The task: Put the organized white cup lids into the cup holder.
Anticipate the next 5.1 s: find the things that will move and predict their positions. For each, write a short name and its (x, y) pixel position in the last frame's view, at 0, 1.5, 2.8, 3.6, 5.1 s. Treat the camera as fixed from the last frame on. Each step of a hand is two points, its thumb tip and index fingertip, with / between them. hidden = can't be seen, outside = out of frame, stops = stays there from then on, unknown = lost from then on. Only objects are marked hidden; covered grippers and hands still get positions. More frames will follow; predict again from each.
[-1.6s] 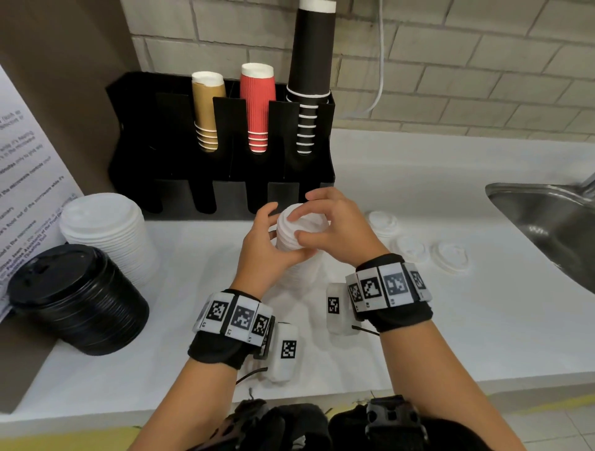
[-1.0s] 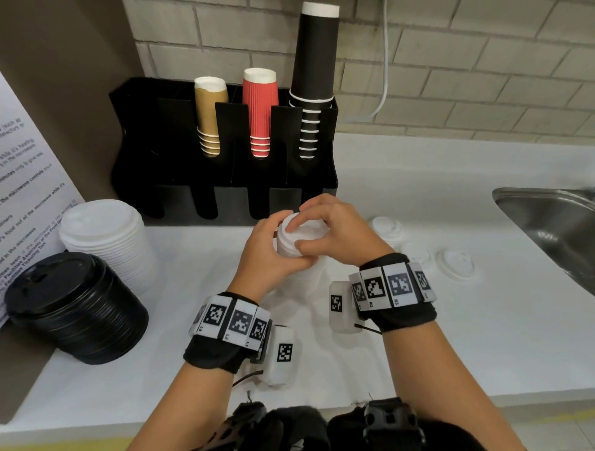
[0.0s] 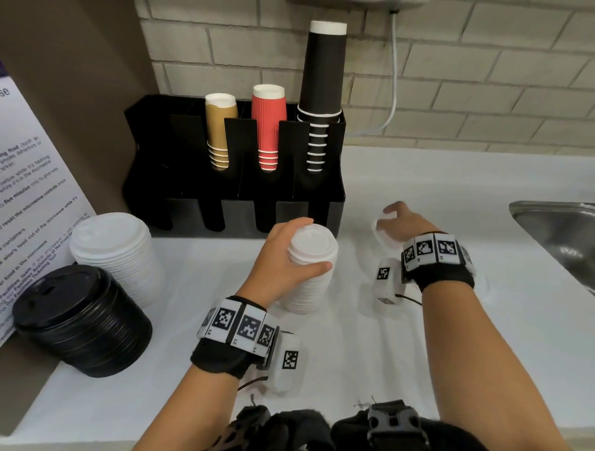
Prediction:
small white lid: (384, 232) (316, 241) hidden hidden hidden
small white lid: (481, 284) (481, 284) (481, 284) hidden (302, 239)
left hand: (327, 265)/(314, 220) (330, 266)/(322, 231) (321, 266)/(296, 209) (325, 260)/(312, 227) (323, 266)/(278, 205)
right hand: (379, 222)/(386, 212) (411, 271)/(410, 258) (303, 248)/(294, 229) (453, 270)/(463, 266) (304, 251)/(289, 224)

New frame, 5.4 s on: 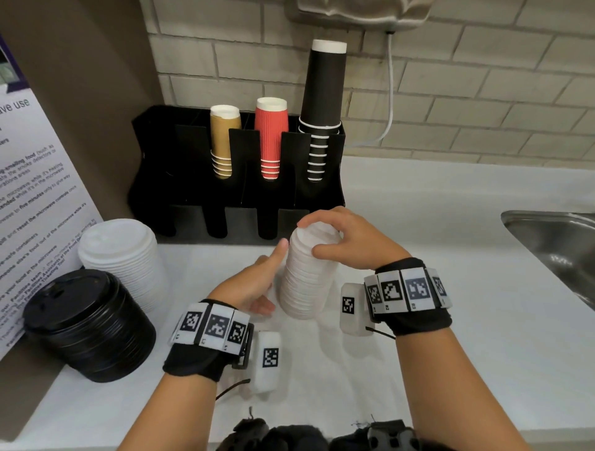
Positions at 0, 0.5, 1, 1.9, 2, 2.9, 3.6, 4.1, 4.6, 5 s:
tall stack of small white lids: (308, 273) (333, 241) (334, 242) (241, 233) stops
small white lid: (315, 235) (340, 207) (335, 206) hidden hidden hidden hidden hidden hidden hidden
bunch of small white lids: hidden hidden hidden (224, 197) (212, 197) (167, 177) (201, 227) (169, 213) stops
bunch of small white lids: hidden hidden hidden hidden hidden hidden hidden hidden (332, 219) (322, 204)
left hand: (286, 235)/(284, 260) (303, 218)/(305, 242) (274, 226)/(285, 243) (269, 223)/(237, 180) (262, 223)/(235, 181) (250, 241)/(234, 219) (261, 273)/(259, 265) (251, 254)/(247, 248) (253, 247)/(252, 242) (255, 244)/(248, 222)
right hand: (311, 249)/(296, 225) (334, 220)/(326, 202) (324, 231)/(318, 201) (246, 213)/(230, 178) (240, 211)/(227, 178) (212, 200)/(205, 163) (223, 234)/(220, 223) (282, 163)/(276, 161) (315, 233)/(333, 210) (303, 216)/(323, 192)

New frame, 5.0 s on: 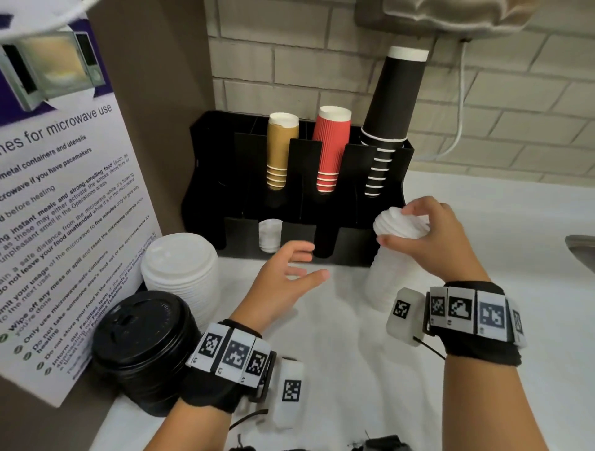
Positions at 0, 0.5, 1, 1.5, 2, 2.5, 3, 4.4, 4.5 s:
bunch of small white lids: (401, 226) (321, 239) (318, 240) (291, 191) (262, 220) (265, 228) (265, 226) (271, 226) (271, 226)
bunch of small white lids: hidden hidden hidden hidden hidden hidden hidden (350, 236) (330, 235)
left hand: (329, 268)/(317, 242) (331, 266)/(303, 206) (330, 268)/(304, 212) (316, 259)/(295, 231) (320, 281)/(311, 272) (317, 280)/(308, 272) (317, 279)/(309, 270) (342, 273)/(315, 215) (338, 267)/(306, 208)
right hand: (377, 238)/(401, 212) (323, 252)/(315, 203) (319, 260)/(312, 214) (288, 205)/(282, 168) (263, 231)/(259, 208) (275, 238)/(269, 216) (272, 237)/(276, 223) (336, 236)/(350, 211) (314, 235)/(318, 203)

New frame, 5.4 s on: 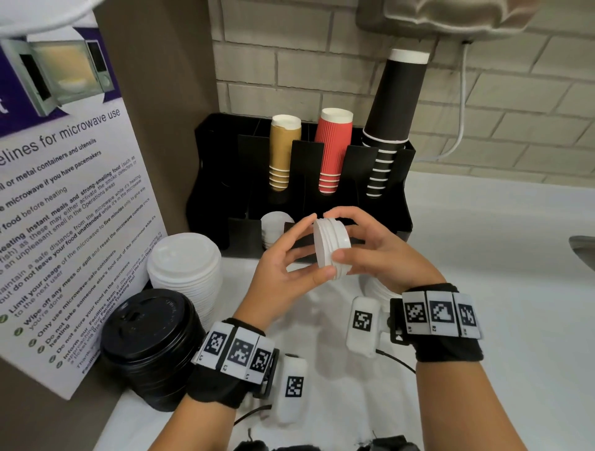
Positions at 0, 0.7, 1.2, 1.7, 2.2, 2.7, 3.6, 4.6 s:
bunch of small white lids: (331, 247) (327, 245) (308, 200) (263, 216) (263, 218) (265, 217) (271, 219) (271, 219)
bunch of small white lids: hidden hidden hidden hidden hidden hidden (392, 260) (324, 251)
left hand: (340, 268)/(315, 213) (333, 269)/(311, 208) (328, 260)/(296, 225) (321, 279)/(310, 268) (320, 279)/(310, 269) (324, 278)/(314, 268) (317, 269)/(311, 260) (330, 269)/(306, 215)
right hand: (331, 255)/(323, 215) (332, 250)/(324, 211) (304, 213)/(308, 172) (276, 234)/(267, 206) (274, 233)/(270, 202) (275, 238)/(279, 206) (377, 270)/(397, 250) (319, 258)/(313, 220)

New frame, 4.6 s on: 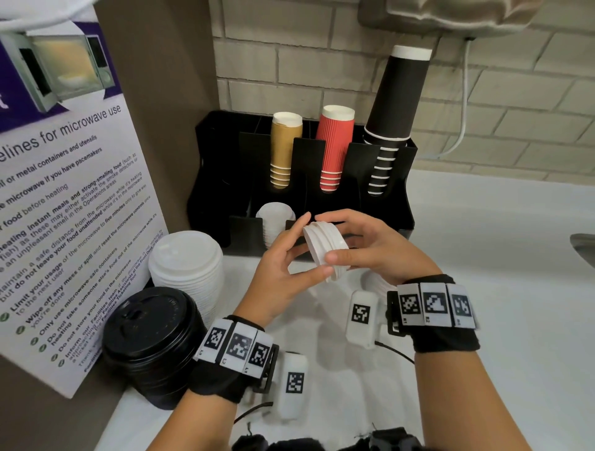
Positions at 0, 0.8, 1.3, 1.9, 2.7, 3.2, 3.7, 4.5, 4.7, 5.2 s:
bunch of small white lids: (326, 248) (329, 247) (324, 244) (302, 193) (266, 205) (265, 209) (273, 206) stops
bunch of small white lids: hidden hidden hidden hidden hidden hidden hidden (392, 248) (342, 241) (322, 245)
left hand: (332, 267)/(308, 213) (337, 274)/(309, 210) (340, 271)/(309, 208) (319, 252)/(273, 211) (316, 273)/(306, 262) (314, 272)/(304, 261) (308, 260)/(304, 249) (327, 266)/(318, 245) (350, 277)/(322, 218) (346, 277)/(314, 216)
right hand: (322, 256)/(315, 218) (324, 259)/(319, 218) (324, 259)/(318, 217) (297, 205)/(295, 168) (265, 214)/(260, 186) (273, 221)/(264, 199) (360, 187)/(369, 182) (373, 257)/(399, 239) (330, 253)/(335, 218) (316, 259)/(314, 221)

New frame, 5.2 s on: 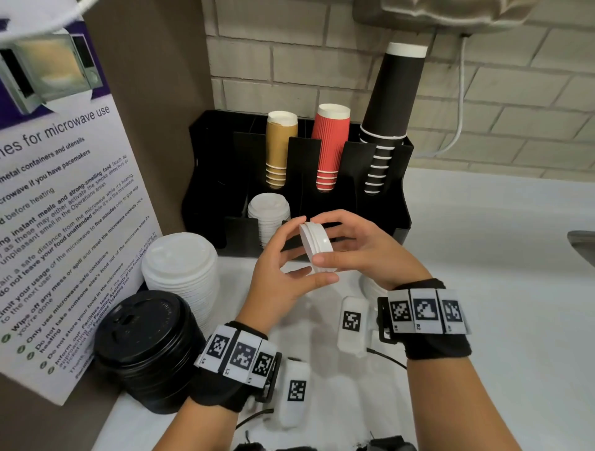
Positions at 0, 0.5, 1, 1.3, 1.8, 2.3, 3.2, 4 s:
bunch of small white lids: (317, 246) (315, 217) (261, 200) (262, 202) (261, 203) (269, 197) stops
bunch of small white lids: hidden hidden hidden hidden hidden hidden (361, 246) (316, 242)
left hand: (341, 278)/(309, 216) (326, 269)/(293, 218) (310, 266)/(304, 253) (310, 265)/(304, 251) (310, 264)/(304, 249) (306, 260)/(303, 249) (332, 274)/(315, 235) (324, 268)/(302, 212)
right hand: (311, 260)/(309, 222) (308, 230)/(319, 194) (269, 214)/(255, 191) (269, 220)/(260, 192) (271, 221)/(261, 188) (344, 181)/(355, 169) (344, 258)/(351, 227) (313, 253)/(307, 216)

